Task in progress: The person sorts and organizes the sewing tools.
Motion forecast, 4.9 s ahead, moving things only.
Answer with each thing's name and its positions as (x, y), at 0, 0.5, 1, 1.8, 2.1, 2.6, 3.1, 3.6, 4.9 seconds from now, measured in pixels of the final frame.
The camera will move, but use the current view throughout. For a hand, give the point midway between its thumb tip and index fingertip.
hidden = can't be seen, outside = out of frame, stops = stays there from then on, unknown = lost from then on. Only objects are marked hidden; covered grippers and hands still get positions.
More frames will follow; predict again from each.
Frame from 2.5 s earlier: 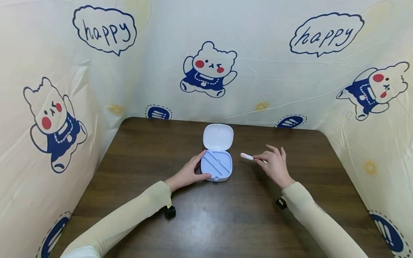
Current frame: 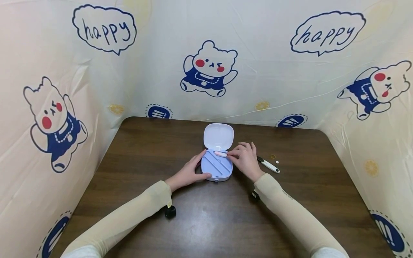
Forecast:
right hand: (221, 156) (222, 156) (221, 156) (232, 155) (238, 156) (252, 156) (265, 156) stops

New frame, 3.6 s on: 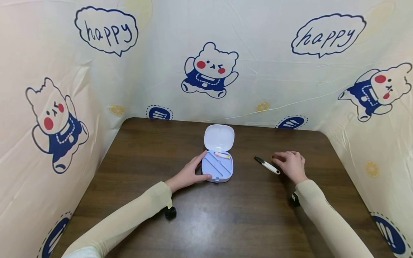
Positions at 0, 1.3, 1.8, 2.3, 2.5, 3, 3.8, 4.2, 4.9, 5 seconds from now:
gold thimble ring: (274, 158) (273, 158) (273, 159) (270, 158) (269, 158) (262, 158) (250, 157) (241, 158) (233, 159) (231, 159)
right hand: (269, 158) (268, 158) (268, 158) (266, 159) (263, 159) (258, 158) (245, 158) (236, 159) (227, 160) (226, 161)

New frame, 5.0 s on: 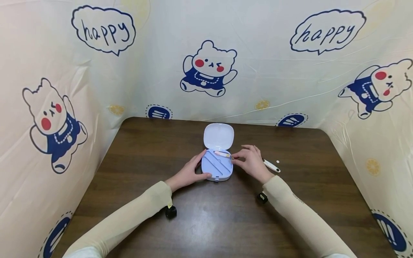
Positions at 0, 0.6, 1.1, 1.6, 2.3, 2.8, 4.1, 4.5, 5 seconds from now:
right hand: (226, 160) (222, 161) (222, 162) (221, 162) (232, 159) (248, 161) (269, 168) stops

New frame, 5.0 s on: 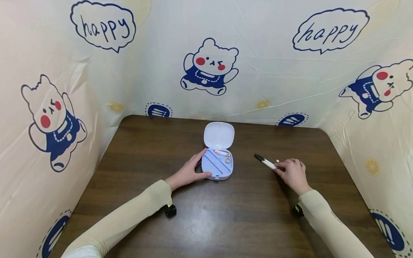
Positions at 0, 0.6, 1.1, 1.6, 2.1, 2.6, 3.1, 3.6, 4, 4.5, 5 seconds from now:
black and white thread snips: (267, 162) (267, 162) (262, 161) (257, 160) (251, 160) (243, 160) (232, 161) (225, 161) (221, 162) stops
right hand: (269, 169) (268, 169) (264, 168) (259, 167) (254, 166) (245, 166) (235, 168) (227, 168) (223, 169) (221, 169) (219, 169)

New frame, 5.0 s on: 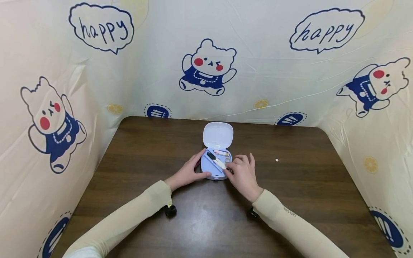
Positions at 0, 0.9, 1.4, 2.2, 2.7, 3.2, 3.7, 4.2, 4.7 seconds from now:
right hand: (218, 169) (219, 169) (219, 170) (228, 167) (243, 164) (257, 162) (268, 159) (272, 159) (273, 160)

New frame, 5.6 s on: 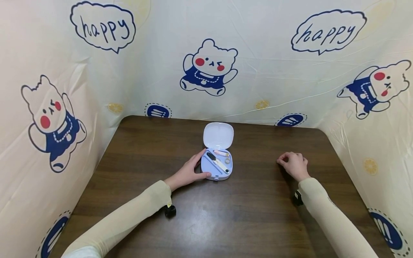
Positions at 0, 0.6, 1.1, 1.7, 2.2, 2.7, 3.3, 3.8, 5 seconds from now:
small white button: (277, 161) (276, 162) (274, 160) (266, 159) (258, 159) (249, 159) (240, 159) (232, 159) (217, 164)
right hand: (273, 161) (272, 160) (270, 159) (263, 158) (254, 159) (245, 159) (236, 158) (227, 160) (211, 165)

